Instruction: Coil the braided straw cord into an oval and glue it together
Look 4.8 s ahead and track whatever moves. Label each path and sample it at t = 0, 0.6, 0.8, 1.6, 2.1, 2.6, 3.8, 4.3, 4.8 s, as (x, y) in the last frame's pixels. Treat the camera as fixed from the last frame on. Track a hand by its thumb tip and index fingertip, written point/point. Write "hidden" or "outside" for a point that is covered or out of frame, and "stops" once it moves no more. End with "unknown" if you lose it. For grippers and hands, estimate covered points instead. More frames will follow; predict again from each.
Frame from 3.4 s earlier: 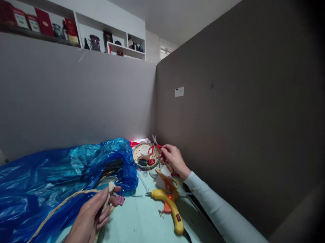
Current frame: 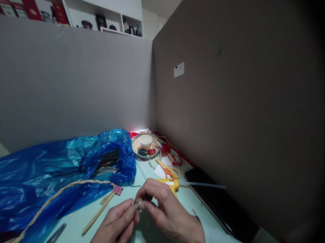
braided straw cord: (137, 205) (136, 206) (137, 204) outside (106, 232) outside hidden hidden outside
large white-handled scissors: (56, 235) (56, 235) (56, 235) (56, 235) (56, 235) (56, 235) outside outside outside
yellow hot glue gun: (171, 184) (171, 184) (171, 184) (166, 196) (165, 196) (168, 193) stops
left hand: (141, 202)/(137, 220) (136, 201)/(137, 221) (135, 200)/(138, 218) (126, 207)/(125, 222) (111, 226)/outside outside unknown
right hand: (136, 203)/(137, 209) (139, 203)/(138, 207) (140, 202)/(136, 205) (157, 187)/(163, 201) (166, 224)/(171, 239) (175, 183)/(176, 187) outside unknown

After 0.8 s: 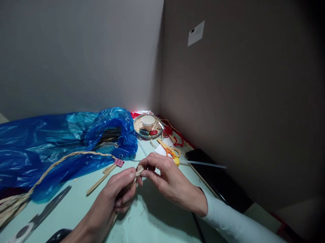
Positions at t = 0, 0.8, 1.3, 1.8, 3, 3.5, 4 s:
braided straw cord: (138, 173) (106, 218) (108, 193) (130, 203) hidden hidden (60, 216)
large white-handled scissors: (31, 225) (31, 225) (31, 225) (31, 225) outside outside outside
yellow hot glue gun: (176, 161) (168, 168) stops
left hand: (136, 169)/(140, 184) (128, 173)/(127, 186) (113, 188)/(114, 205) (129, 203)/(126, 224) unknown
right hand: (141, 171)/(137, 174) (159, 159)/(164, 173) (166, 191)/(170, 203) (176, 158)/(176, 163) outside unknown

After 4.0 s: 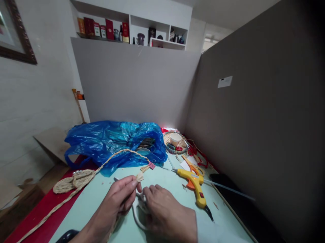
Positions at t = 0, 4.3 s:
braided straw cord: (138, 179) (145, 200)
large white-handled scissors: (136, 201) (165, 199)
left hand: (140, 177)/(139, 192) (146, 197)/(145, 207)
right hand: (148, 216)/(144, 203) (179, 213)/(178, 216)

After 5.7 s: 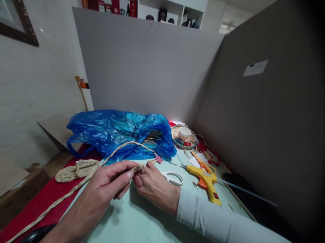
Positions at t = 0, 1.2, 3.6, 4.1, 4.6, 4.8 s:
braided straw cord: (136, 169) (136, 169) (177, 205) (179, 198) (171, 197) (173, 196)
left hand: (137, 171)/(143, 170) (140, 169)/(141, 177) (184, 200)/(172, 202) unknown
right hand: (137, 181)/(137, 184) outside (176, 213)/(180, 197) (177, 201)/(182, 189) (181, 199)/(178, 199) (188, 196)/(179, 199)

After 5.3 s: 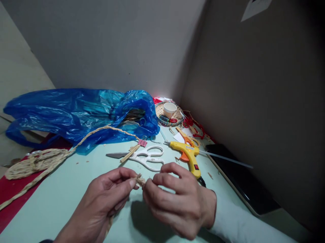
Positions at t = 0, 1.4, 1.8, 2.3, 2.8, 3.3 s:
braided straw cord: (139, 181) (142, 188) (145, 186) (142, 184) (136, 180) (123, 170)
left hand: (138, 178)/(135, 178) (148, 180)/(141, 185) (146, 181)/(141, 180) (143, 181)/(139, 186) (136, 176)/(133, 180) (125, 168)/(122, 172)
right hand: (152, 201)/(148, 204) (142, 187)/(147, 193) (147, 189)/(150, 189) (144, 184)/(149, 186) (189, 154)/(197, 160) (194, 160)/(198, 155)

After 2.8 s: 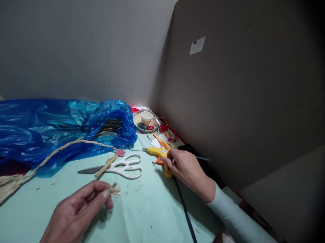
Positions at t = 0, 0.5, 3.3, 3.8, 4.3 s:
braided straw cord: (112, 191) (98, 183) (85, 190) stops
yellow hot glue gun: (161, 155) (163, 154) hidden hidden (136, 178)
left hand: (111, 187)/(110, 192) (99, 181)/(97, 186) (98, 181)/(96, 190) (98, 180)/(99, 190) (97, 181)/(96, 189)

